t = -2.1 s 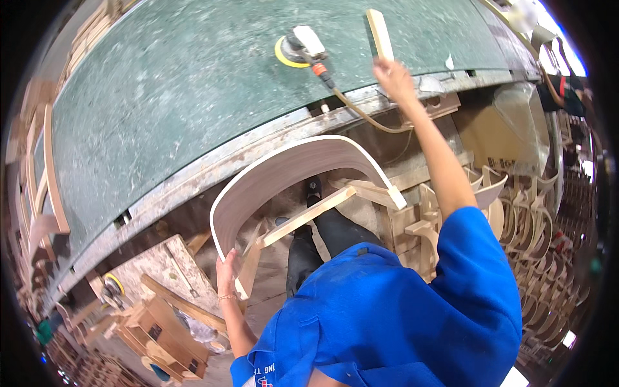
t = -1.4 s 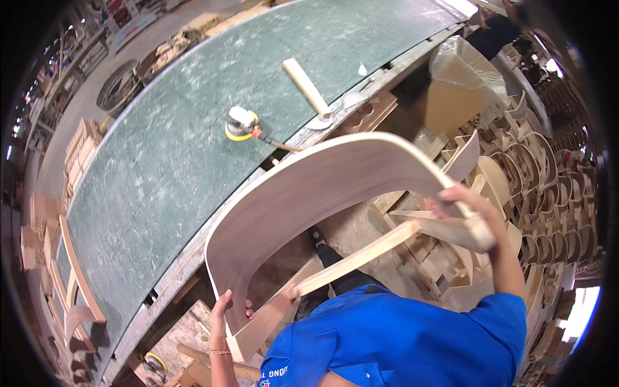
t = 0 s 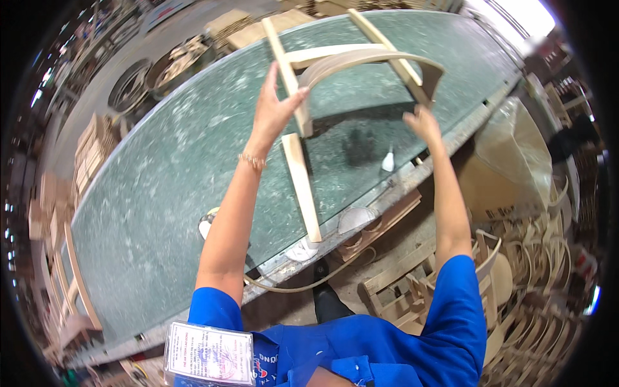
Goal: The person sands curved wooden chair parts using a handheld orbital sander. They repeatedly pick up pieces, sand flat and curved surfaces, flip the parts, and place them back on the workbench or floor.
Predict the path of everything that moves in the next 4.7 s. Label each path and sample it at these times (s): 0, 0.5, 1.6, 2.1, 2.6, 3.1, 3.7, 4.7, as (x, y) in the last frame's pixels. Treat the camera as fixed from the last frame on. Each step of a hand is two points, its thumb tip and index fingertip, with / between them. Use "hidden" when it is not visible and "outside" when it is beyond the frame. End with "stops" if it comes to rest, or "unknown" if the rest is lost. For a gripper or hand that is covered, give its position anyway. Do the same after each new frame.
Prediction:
wooden chair back frame with curved backrest: (358, 68) (332, 56) stops
wooden chair back frame with curved backrest: (73, 295) (73, 295) (73, 295) (73, 295) (80, 296) (86, 294) (88, 317) (90, 317)
orbital sander with yellow pad: (208, 223) (208, 223) (220, 225) (180, 270) (163, 266) (168, 271) (93, 285) (53, 258)
small white glue bottle: (389, 161) (351, 173) hidden hidden hidden hidden hidden hidden
left hand: (310, 89)/(280, 64) (261, 291)/(260, 281) (183, 341)/(178, 332) (119, 338)/(117, 336) (98, 301)/(99, 306) (105, 284)/(107, 282) (93, 373)/(85, 349) (84, 369)/(77, 346)
right hand: (411, 116)/(426, 107) (345, 159)/(353, 152) (234, 220)/(231, 190) (196, 264)/(190, 239) (186, 269)/(185, 247) (184, 267)/(185, 245) (111, 281)/(96, 250) (58, 256)/(39, 243)

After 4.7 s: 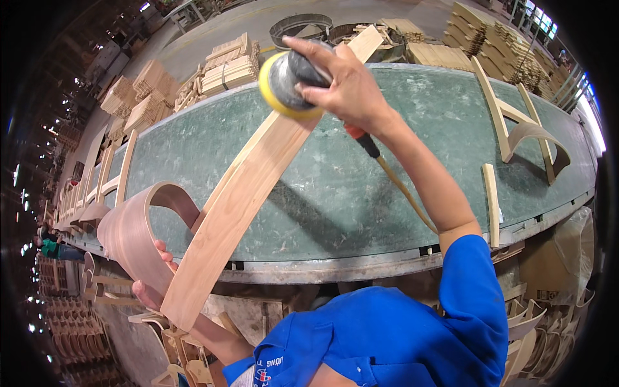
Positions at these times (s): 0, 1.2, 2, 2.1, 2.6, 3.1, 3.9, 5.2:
wooden chair back frame with curved backrest: (208, 208) (215, 209) (210, 212) (207, 215) (204, 219) (189, 224) (195, 225) (236, 139)
orbital sander with yellow pad: (295, 81) (345, 135) (300, 163) (316, 145) (296, 122) (266, 231) (250, 281) (350, 227)
left hand: (140, 283)/(146, 238) (144, 282)/(154, 237) (150, 280)/(156, 232) (150, 281)/(157, 232) (146, 285)/(155, 238) (146, 237)/(183, 193) (146, 228)/(183, 186) (108, 198)/(146, 172)
right hand: (305, 87)/(293, 41) (352, 158)/(343, 110) (324, 185)/(295, 138) (333, 170)/(307, 120) (317, 136)/(302, 85) (303, 243)/(258, 225) (296, 305)/(246, 314) (473, 233)/(473, 234)

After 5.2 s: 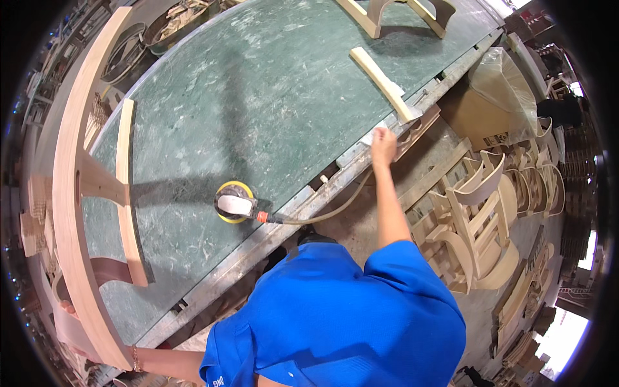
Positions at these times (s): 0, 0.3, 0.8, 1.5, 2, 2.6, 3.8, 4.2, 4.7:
wooden chair back frame with curved backrest: (92, 213) (90, 229) (104, 296) (93, 306) (92, 308) (90, 308) (90, 301) (95, 303) (102, 299)
orbital sander with yellow pad: (235, 202) (235, 202) (235, 202) (235, 202) (235, 202) (235, 202) (235, 202) (232, 205) (212, 204)
pale wooden stick: (380, 83) (365, 73) (293, 115) (133, 306) stops
small white glue bottle: (397, 89) (385, 89) (340, 106) (142, 226) (108, 366) (109, 370) (208, 227) (203, 232) (203, 232)
left hand: (63, 336)/(63, 296) (72, 357)/(67, 316) (84, 344)/(74, 296) (74, 338)/(63, 292) (74, 339)/(66, 291) (73, 338)/(65, 290) (75, 331)/(66, 290) (79, 335)/(70, 291) (88, 332)/(81, 286)
right hand: (368, 128)/(370, 128) (376, 98)/(392, 81) (310, 125)/(317, 110) (168, 196)/(166, 180) (143, 318)/(122, 317) (145, 316)/(126, 319) (224, 211)/(225, 207) (239, 216)/(216, 200) (227, 209)/(200, 173)

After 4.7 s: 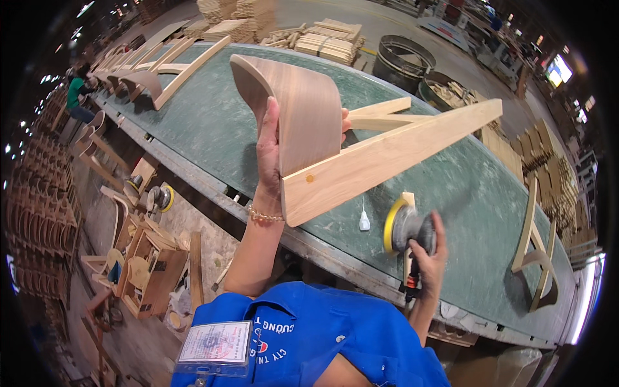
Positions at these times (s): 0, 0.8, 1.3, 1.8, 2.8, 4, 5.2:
wooden chair back frame with curved backrest: (329, 135) (332, 136) (340, 134) (342, 138) (392, 175) (296, 129) (452, 247)
orbital sander with yellow pad: (408, 229) (340, 232) (345, 223) (405, 242) (392, 256) (390, 255) (400, 256)
left hand: (266, 100)/(330, 102) (274, 101)/(339, 105) (279, 99)/(336, 102) (279, 94)/(337, 95) (273, 117)/(296, 110) (301, 197)/(313, 153) unknown
right hand: (412, 245)/(431, 214) (363, 271)/(340, 231) (357, 266)/(330, 229) (404, 254)/(433, 224) (437, 286)/(421, 276) (393, 242)/(397, 233) (383, 228)/(369, 227)

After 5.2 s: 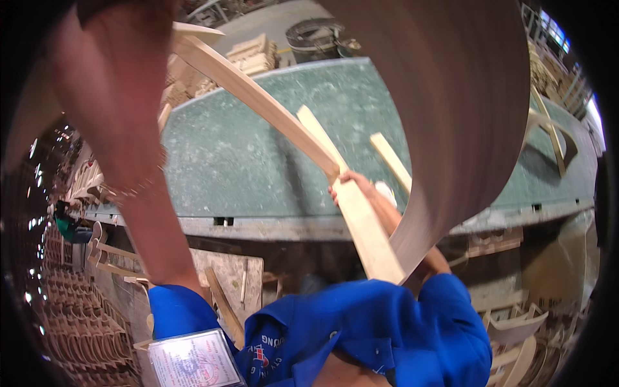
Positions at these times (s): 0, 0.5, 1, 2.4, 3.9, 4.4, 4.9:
wooden chair back frame with curved backrest: (358, 135) (383, 289) (410, 380) (376, 286) (377, 287) (372, 284) (372, 284)
right hand: (339, 175)/(330, 184) (418, 307)/(394, 296) (463, 382)/(449, 370) (435, 304)/(429, 305) (432, 289)/(432, 284) (481, 261)/(480, 259) (503, 233)/(501, 229)

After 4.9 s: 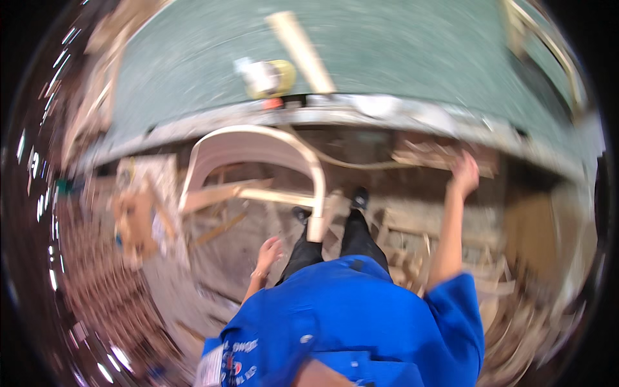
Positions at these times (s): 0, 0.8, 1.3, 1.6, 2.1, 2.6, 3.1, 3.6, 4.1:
wooden chair back frame with curved backrest: (253, 176) (266, 188) (256, 218) (236, 236) (196, 298) (184, 283) (170, 261) (168, 264) (165, 267)
left hand: (279, 240)/(279, 236) (205, 227)/(203, 226) (229, 232)/(244, 224) (211, 264)/(226, 250) (192, 333)/(194, 334) (161, 302)/(156, 301) (200, 294)/(197, 288) (197, 289)/(195, 287) (194, 284)/(189, 280)
right hand: (467, 156)/(466, 150) (354, 201)/(356, 175) (368, 190)/(367, 185) (340, 177)/(339, 175) (242, 262)/(244, 263) (218, 292)/(219, 290) (198, 288)/(205, 282) (194, 284)/(203, 272) (214, 257)/(218, 250)

